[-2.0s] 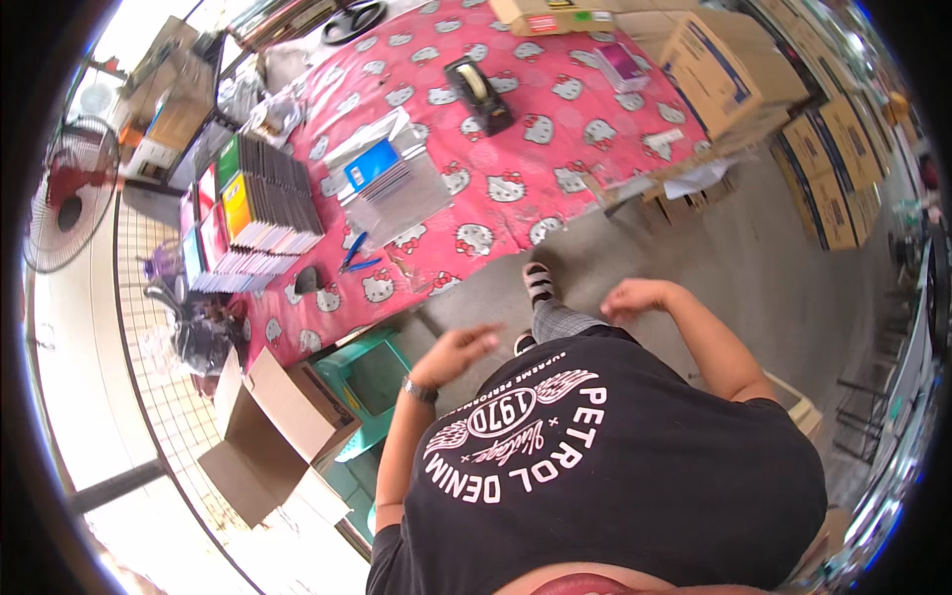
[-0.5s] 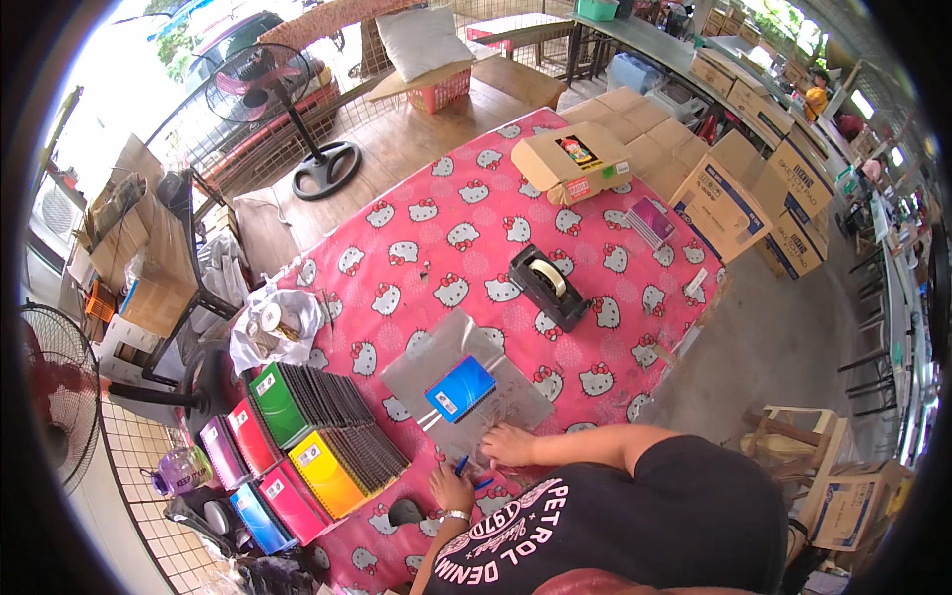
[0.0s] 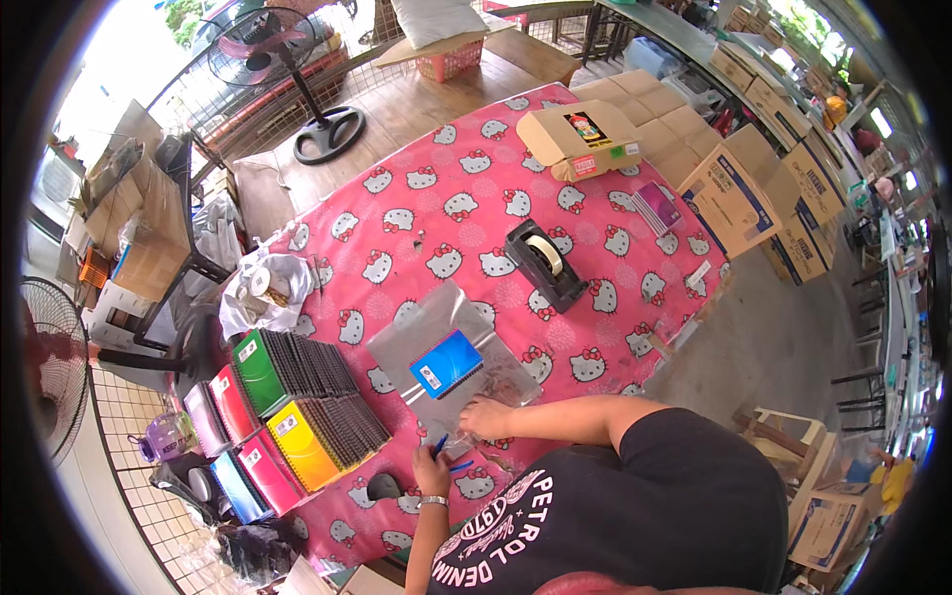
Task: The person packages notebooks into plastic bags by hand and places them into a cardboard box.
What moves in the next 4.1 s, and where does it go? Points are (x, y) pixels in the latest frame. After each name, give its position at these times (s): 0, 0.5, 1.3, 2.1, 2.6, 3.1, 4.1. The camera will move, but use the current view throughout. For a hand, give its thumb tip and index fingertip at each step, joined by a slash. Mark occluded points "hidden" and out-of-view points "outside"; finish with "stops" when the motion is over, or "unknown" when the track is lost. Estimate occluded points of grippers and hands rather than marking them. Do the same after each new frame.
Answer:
left hand: (442, 453)/(433, 450) (440, 450)/(433, 443) (459, 425)/(430, 398) (485, 406)/(463, 376) (487, 403)/(463, 371) (466, 391)/(460, 371) (381, 331)/(379, 324)
right hand: (467, 433)/(466, 426) (458, 429)/(459, 419) (452, 401)/(452, 397) (460, 348)/(449, 340) (431, 324)/(425, 321) (426, 329)/(422, 326) (449, 365)/(447, 363)

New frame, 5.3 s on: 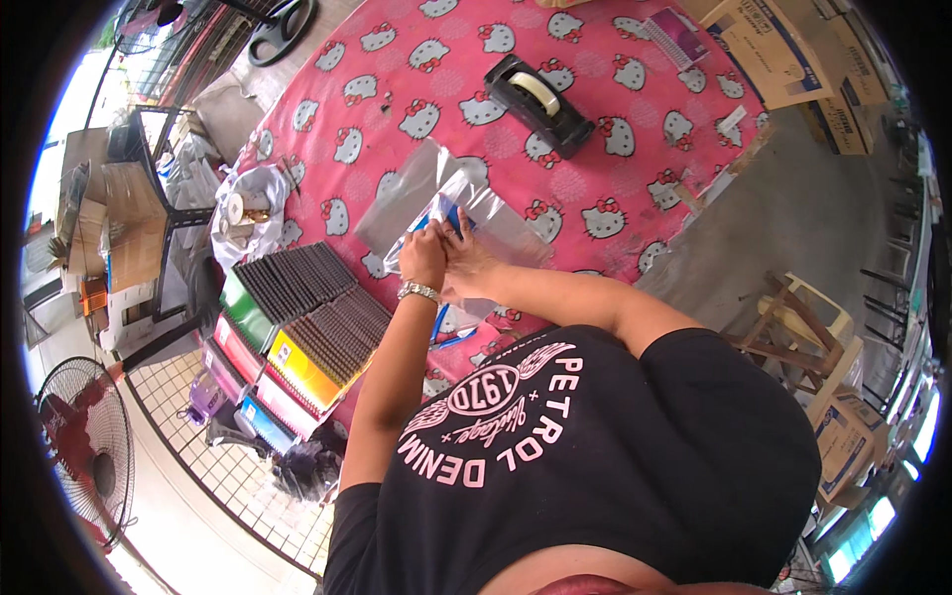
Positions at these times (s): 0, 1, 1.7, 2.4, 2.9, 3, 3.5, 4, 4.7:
stack of spiral notebooks with blue cover: (442, 222) (440, 230) (441, 233) (463, 248) (455, 250) (460, 254) (453, 254) (457, 244) (461, 248)
clear plastic wrapper: (449, 216) (439, 227) (438, 230) (461, 243) (455, 250) (460, 254) (453, 254) (457, 244) (461, 248)
left hand: (433, 236)/(434, 227) (452, 255)/(438, 230) (467, 265)/(442, 238) (438, 264)/(433, 237) (445, 260)/(448, 246) (445, 275)/(451, 253) (454, 272)/(450, 261) (453, 262)/(436, 239) (454, 257)/(441, 243)
right hand: (443, 291)/(428, 245) (484, 213)/(496, 216) (440, 197)/(440, 181) (489, 232)/(477, 223) (468, 253)/(459, 242) (477, 262)/(464, 250) (462, 259)/(470, 250) (579, 123)/(583, 122) (448, 246)/(455, 218)

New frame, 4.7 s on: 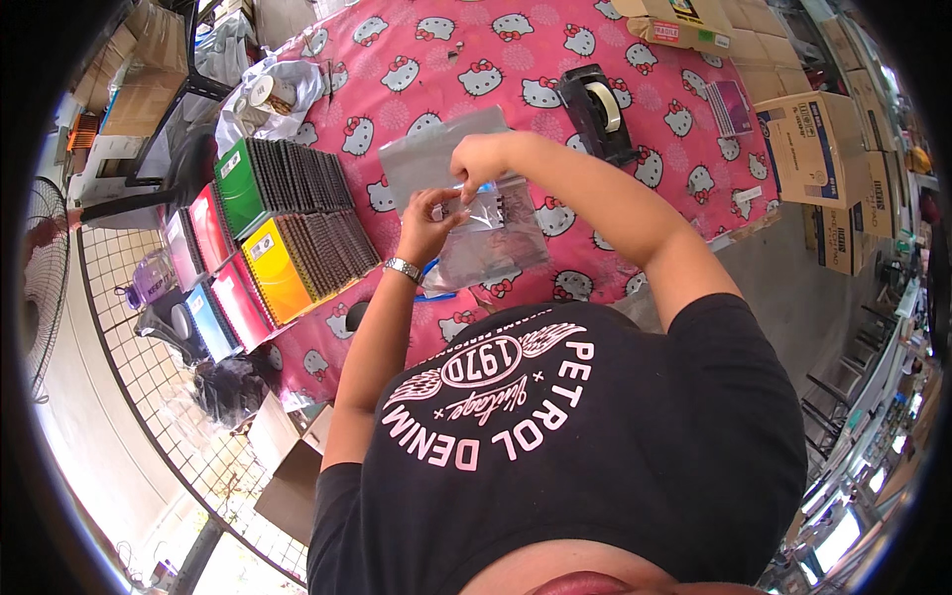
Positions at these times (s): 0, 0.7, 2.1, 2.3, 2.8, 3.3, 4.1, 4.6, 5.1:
stack of spiral notebooks with blue cover: (474, 208) (454, 221) (474, 223) (469, 227) (470, 225) (474, 241) (471, 215) (465, 217) (473, 221)
clear plastic wrapper: (474, 208) (441, 222) (471, 223) (466, 222) (470, 225) (474, 241) (471, 215) (465, 217) (473, 221)
left hand: (465, 214)/(457, 197) (462, 259)/(455, 240) (453, 228)/(451, 197) (439, 229)/(443, 204) (453, 235)/(467, 217) (459, 261)/(467, 235) (461, 239)/(454, 210) (453, 235)/(451, 213) (456, 227)/(454, 206)
right hand: (464, 202)/(478, 180) (481, 245)/(463, 187) (480, 222)/(471, 200) (489, 225)/(478, 202) (481, 233)/(477, 215) (492, 274)/(483, 241) (469, 219)/(470, 196) (624, 155)/(623, 157) (465, 213)/(477, 195)

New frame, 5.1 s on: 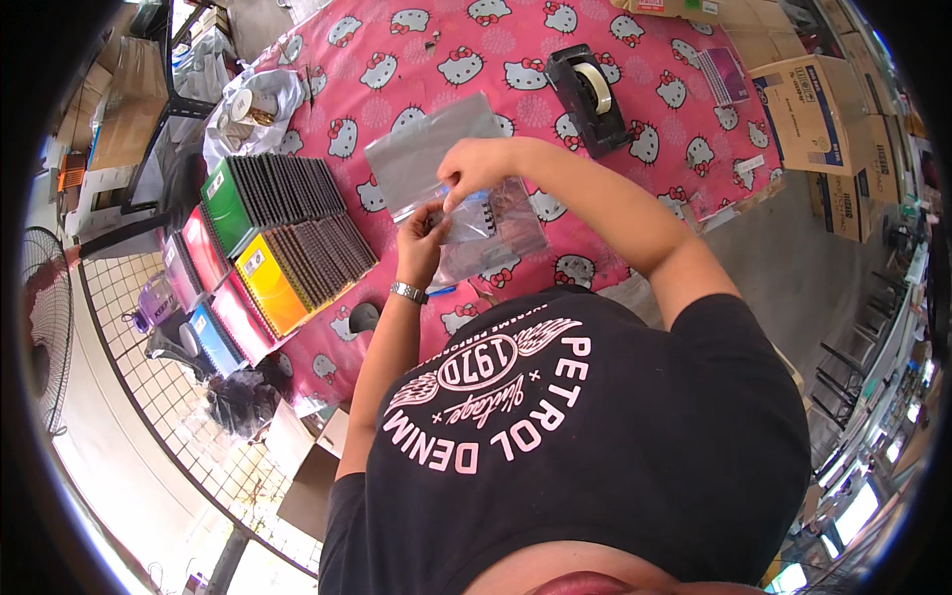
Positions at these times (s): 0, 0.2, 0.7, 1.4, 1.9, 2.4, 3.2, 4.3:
stack of spiral notebooks with blue cover: (466, 213) (464, 213) (493, 172) (726, 72) stops
clear plastic wrapper: (466, 213) (464, 213) (493, 172) (726, 72) stops
red spiral notebook: (204, 250) (204, 250) (204, 250) (204, 250) (204, 250) (204, 250) (204, 250) (171, 286)
green spiral notebook: (226, 208) (226, 208) (226, 208) (226, 208) (226, 208) (226, 208) (253, 184) (209, 248)
purple spiral notebook: (180, 272) (180, 272) (180, 272) (180, 272) (180, 272) (180, 272) (201, 251) (232, 345)
left hand: (449, 220)/(444, 200) (448, 224)/(441, 200) (436, 197)/(420, 162) (439, 252)/(432, 241) (441, 262)/(436, 252) (452, 354)/(481, 353) (201, 258)/(179, 260) (212, 374)/(212, 337)
right hand: (456, 206)/(467, 186) (470, 206)/(475, 186) (515, 188)/(527, 140) (727, 65)/(750, 65) (734, 55)/(762, 61) (613, 329)/(613, 330) (216, 225)/(212, 184) (173, 284)/(160, 226)

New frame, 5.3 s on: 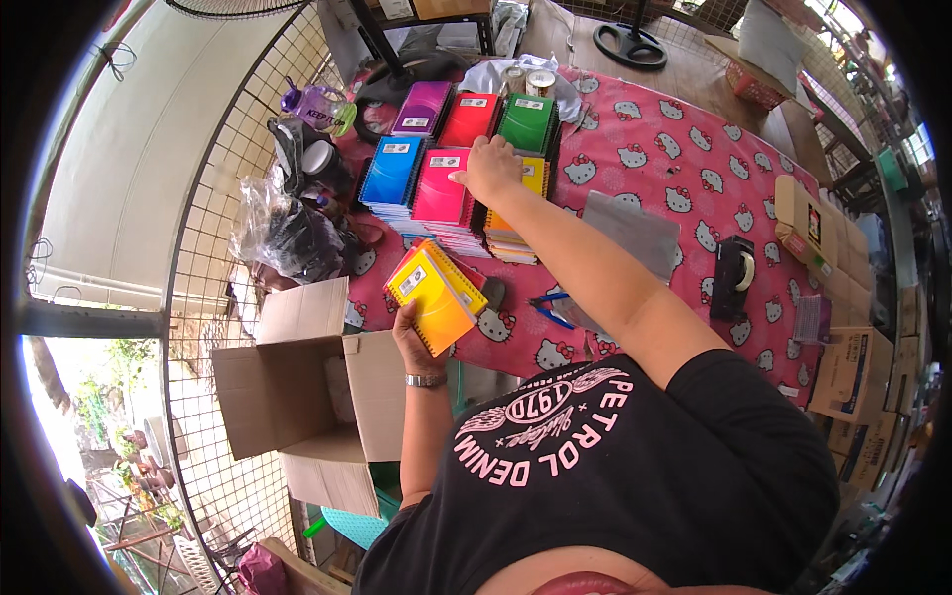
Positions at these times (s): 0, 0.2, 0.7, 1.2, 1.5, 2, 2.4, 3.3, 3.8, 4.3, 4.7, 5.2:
clear plastic wrapper: (628, 245) (628, 245) (628, 245) (628, 245) (628, 245) (628, 245) (628, 245) (628, 245) (616, 271) (615, 272) (628, 260) (624, 265)
blue spiral notebook: (391, 170) (391, 170) (388, 184) (549, 313) (618, 306) (614, 312) (613, 314) (622, 261) stops
pink spiral notebook: (445, 186) (449, 176) (438, 318) (510, 325) hidden hidden hidden hidden hidden hidden hidden hidden
left hand: (407, 301)/(421, 283) (397, 304)/(409, 284) (415, 317)/(425, 299) (511, 311)/(532, 307) (616, 317)/(608, 279) (607, 319)/(611, 277) (601, 319)/(609, 286) (602, 251)/(600, 251) (539, 307)/(538, 295) (531, 309)/(533, 299) (585, 281)/(588, 272) (588, 264)/(592, 248)
right hand: (454, 176)/(485, 147) (438, 163)/(449, 128) (390, 175)/(363, 169) (553, 307)/(569, 269) (618, 322)/(635, 283) (612, 318)/(636, 287) (618, 325)/(643, 280) (628, 278)/(641, 277) (583, 330)/(590, 324) (592, 309)/(594, 304) (614, 296)/(616, 287) (637, 273)/(641, 270)

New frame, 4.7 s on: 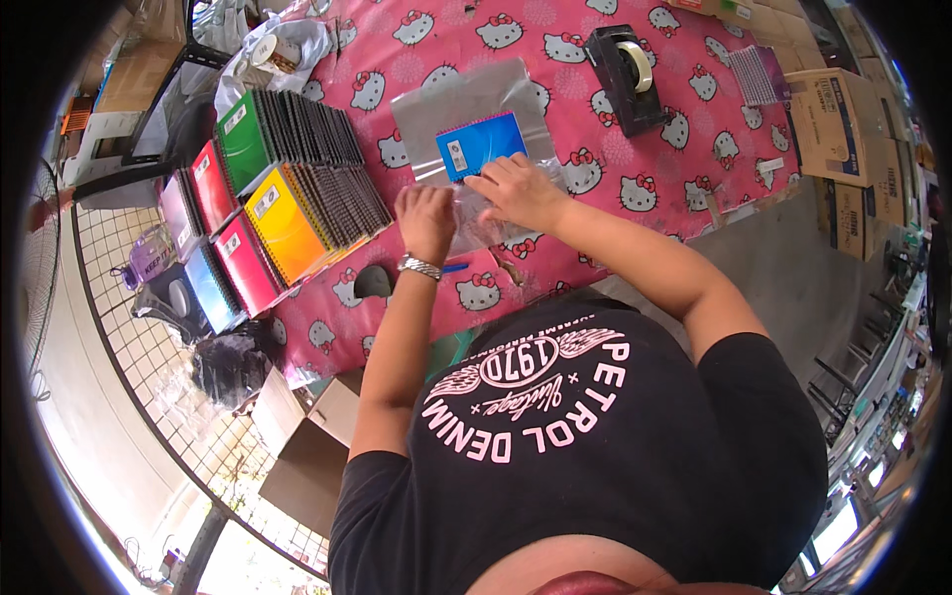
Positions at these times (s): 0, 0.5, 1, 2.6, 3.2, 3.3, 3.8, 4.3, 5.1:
left hand: (452, 201)/(449, 189) (446, 177)/(438, 158) (518, 202)/(504, 162) (470, 150)/(470, 126) (471, 155)/(474, 145) (465, 156)/(469, 142) (477, 172)/(471, 143) (483, 177)/(481, 150) (505, 184)/(491, 145)
right hand: (490, 198)/(486, 187) (507, 147)/(511, 139) (491, 117)/(488, 100) (504, 144)/(501, 134) (467, 204)/(471, 158) (503, 180)/(505, 142) (662, 117)/(660, 121) (499, 154)/(506, 150) (486, 131)/(492, 118)

